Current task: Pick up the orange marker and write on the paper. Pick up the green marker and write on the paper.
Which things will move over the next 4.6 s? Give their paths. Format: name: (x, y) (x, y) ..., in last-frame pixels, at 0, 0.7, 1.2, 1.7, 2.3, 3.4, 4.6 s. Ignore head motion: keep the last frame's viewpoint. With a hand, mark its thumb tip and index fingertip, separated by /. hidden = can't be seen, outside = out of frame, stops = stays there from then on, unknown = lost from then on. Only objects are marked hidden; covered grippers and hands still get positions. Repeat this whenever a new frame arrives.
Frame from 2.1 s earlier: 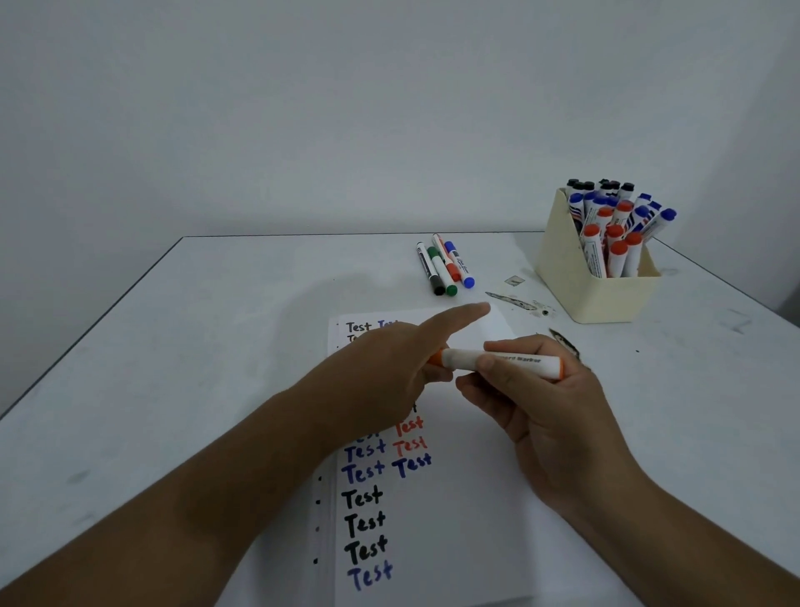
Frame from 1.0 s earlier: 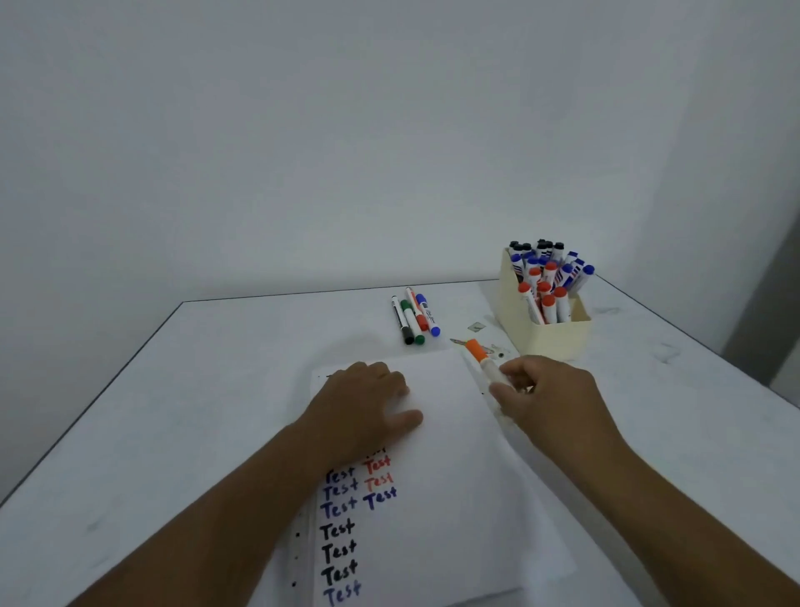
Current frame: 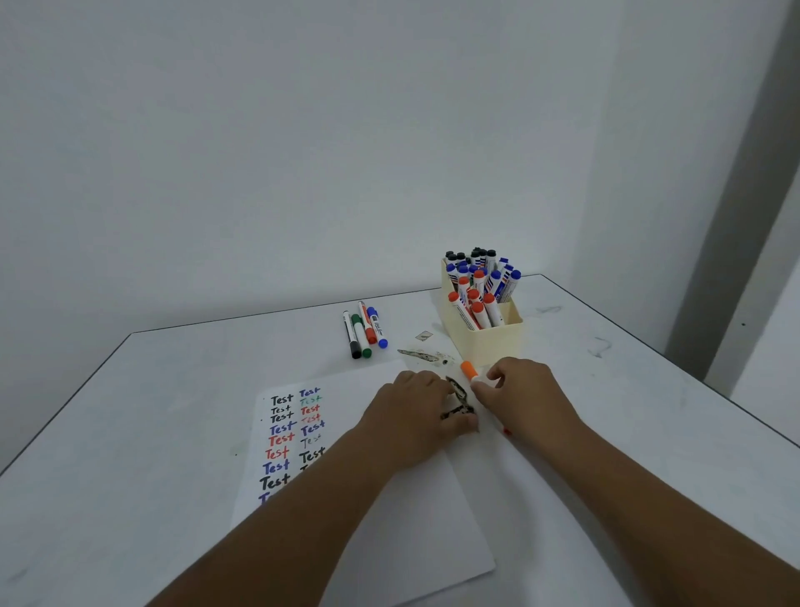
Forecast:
green marker: (361, 335) (361, 335) (361, 335) (373, 350) (324, 348) (333, 405) (331, 487)
left hand: (475, 413)/(448, 396) (345, 352)/(353, 342) (354, 347)/(379, 338) (371, 352)/(383, 341) (332, 313)/(331, 305) (309, 420)/(315, 416) (268, 479)/(279, 447)
right hand: (475, 372)/(489, 375) (377, 407)/(382, 403) (380, 415)/(384, 419) (378, 413)/(383, 413) (378, 399)/(383, 375) (308, 411)/(307, 406) (292, 529)/(321, 513)

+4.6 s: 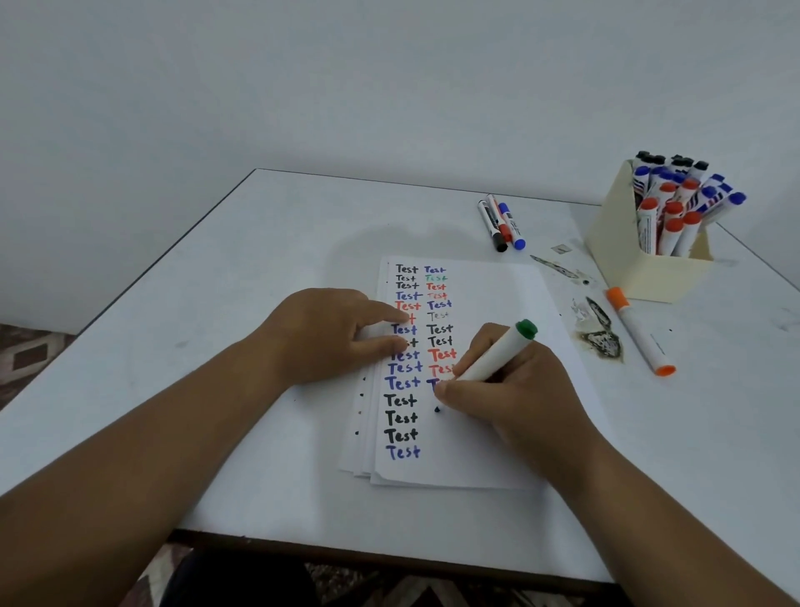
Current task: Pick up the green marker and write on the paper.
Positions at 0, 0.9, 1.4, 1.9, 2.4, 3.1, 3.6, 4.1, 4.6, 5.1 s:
green marker: (489, 362) (492, 366) (497, 362) (502, 355) (517, 346) (471, 352) (468, 353) (524, 336) (683, 328) (671, 326)
left hand: (406, 336)/(411, 311) (404, 336)/(409, 310) (405, 337)/(410, 310) (404, 339)/(405, 301) (395, 335)/(401, 307) (410, 348)/(409, 341) (430, 356)/(415, 346) (448, 369)/(445, 299) (601, 369)/(582, 314) (662, 368)/(637, 314)
right hand: (436, 388)/(468, 383) (445, 385)/(473, 384) (456, 385)/(481, 385) (456, 379)/(482, 378) (484, 345)/(480, 325) (449, 361)/(463, 346) (441, 360)/(450, 348) (522, 347)/(510, 319) (693, 326)/(701, 337) (684, 336)/(685, 366)

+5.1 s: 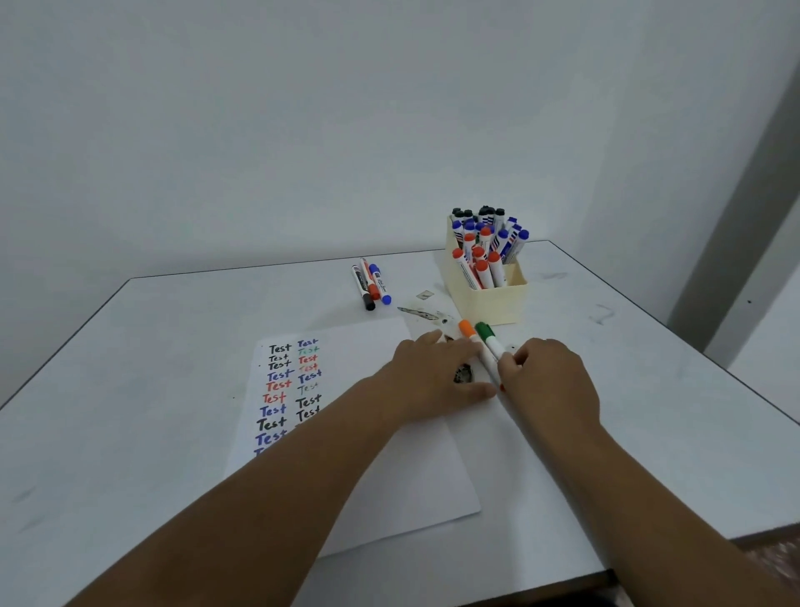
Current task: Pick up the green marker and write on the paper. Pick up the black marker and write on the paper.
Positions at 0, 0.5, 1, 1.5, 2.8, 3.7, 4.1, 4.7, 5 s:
green marker: (496, 348) (509, 349) stops
black marker: (362, 287) (362, 287) (362, 287) (362, 287) (361, 351) (379, 380) (373, 396) stops
left hand: (497, 386)/(479, 341) (514, 386)/(497, 344) (435, 336)/(438, 328) (376, 312)/(372, 295) (313, 368)/(316, 379) (268, 402)/(281, 384) (281, 416)/(283, 389) stops
right hand: (513, 352)/(520, 377) (510, 348)/(518, 364) (445, 335)/(455, 330) (402, 356)/(406, 350) (346, 339)/(341, 343) (354, 347)/(330, 387) (311, 424)/(317, 429) (305, 427)/(313, 435) (315, 423)/(321, 434)

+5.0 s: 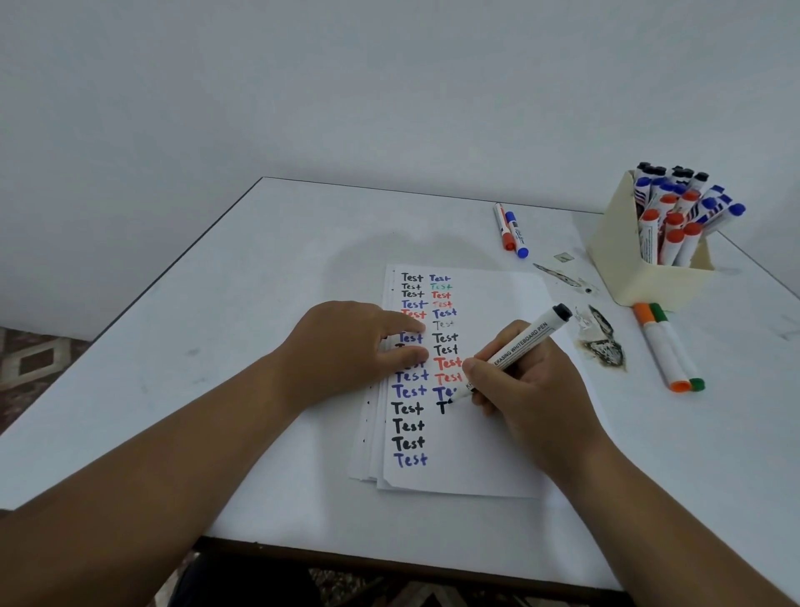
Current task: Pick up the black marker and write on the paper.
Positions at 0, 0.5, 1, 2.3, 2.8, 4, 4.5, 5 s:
black marker: (511, 353) (506, 357) (516, 352) (528, 340) (502, 352) (763, 80) (731, 100) (692, 125)
left hand: (426, 344)/(420, 319) (427, 344)/(419, 319) (427, 344)/(421, 319) (434, 348)/(441, 262) (432, 354)/(470, 286) (525, 287)/(507, 251) (541, 280)/(509, 263) (531, 278)/(512, 259)
right hand: (472, 362)/(480, 374) (465, 369)/(477, 378) (477, 368)/(487, 377) (502, 340)/(504, 332) (475, 354)/(483, 348) (771, 67)/outside (740, 90)/(747, 47) (688, 119)/(696, 83)

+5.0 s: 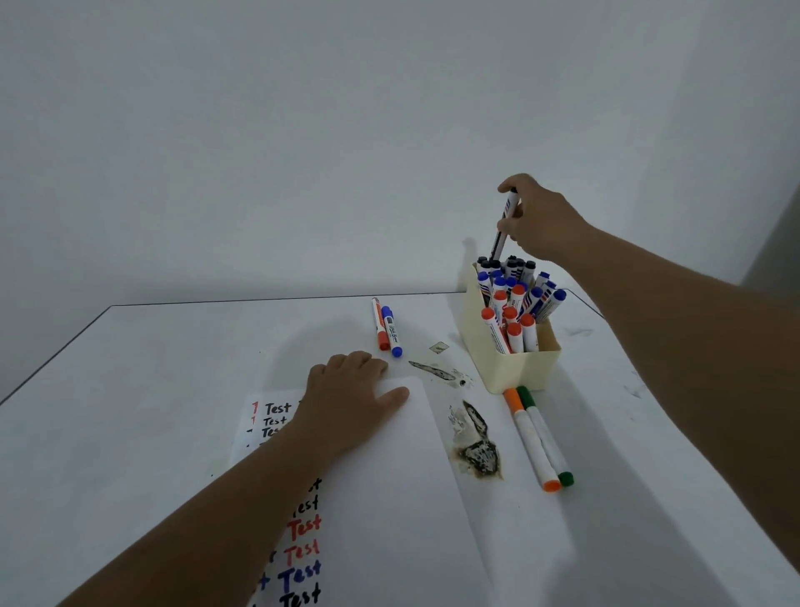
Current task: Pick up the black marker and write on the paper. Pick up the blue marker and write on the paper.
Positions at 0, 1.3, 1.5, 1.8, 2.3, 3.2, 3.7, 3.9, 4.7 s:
black marker: (504, 228) (505, 252) stops
blue marker: (391, 330) (391, 330) (394, 329) (405, 320) (334, 360) (346, 509) (343, 537) (342, 541) (354, 537)
left hand: (402, 384)/(385, 362) (361, 371)/(332, 338) (363, 366)/(332, 336) (356, 353)/(340, 318) (304, 384)/(308, 381) (258, 544)/(267, 484) (260, 550)/(265, 493) stops
right hand: (503, 220)/(501, 191) (392, 356)/(396, 348) (404, 354)/(404, 347) (419, 328)/(419, 334) (356, 357)/(346, 339) (297, 550)/(334, 504) (285, 585)/(298, 588) (280, 592)/(294, 594) (304, 583)/(310, 598)

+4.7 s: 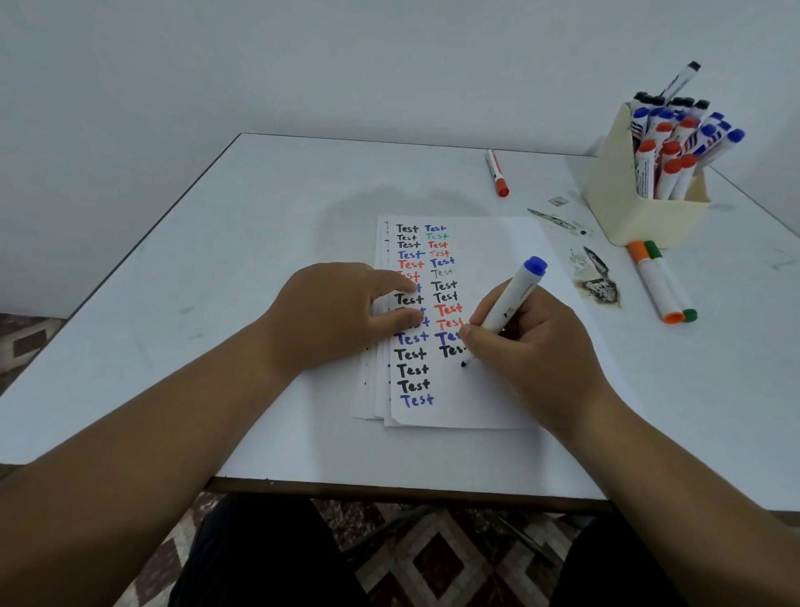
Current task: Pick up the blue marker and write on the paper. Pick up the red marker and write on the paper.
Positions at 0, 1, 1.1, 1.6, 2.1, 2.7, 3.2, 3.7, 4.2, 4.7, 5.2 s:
blue marker: (506, 305) (522, 294) (529, 291) (495, 308) (491, 313) (489, 317) (650, 257) (649, 259) stops
red marker: (496, 173) (496, 173) (496, 173) (496, 173) (496, 173) (496, 173) (496, 173) (496, 173) (496, 173) (482, 172) (439, 172)
left hand: (421, 309)/(414, 282) (394, 288)/(406, 230) (388, 284)/(408, 224) (431, 312)/(450, 221) (421, 313)/(475, 251) (445, 323)/(459, 264) (590, 296)/(580, 251) (544, 271)/(530, 241) (440, 237)/(423, 212) (438, 235)/(424, 214) (454, 175)/(471, 201)
right hand: (466, 328)/(476, 333) (474, 310)/(486, 304) (480, 307)/(490, 293) (486, 307)/(491, 299) (469, 315)/(475, 305) (483, 326)/(487, 313) (638, 265)/(656, 285) (615, 244)/(632, 257) (508, 191)/(498, 174) (508, 187)/(497, 190) (468, 241)/(483, 233)

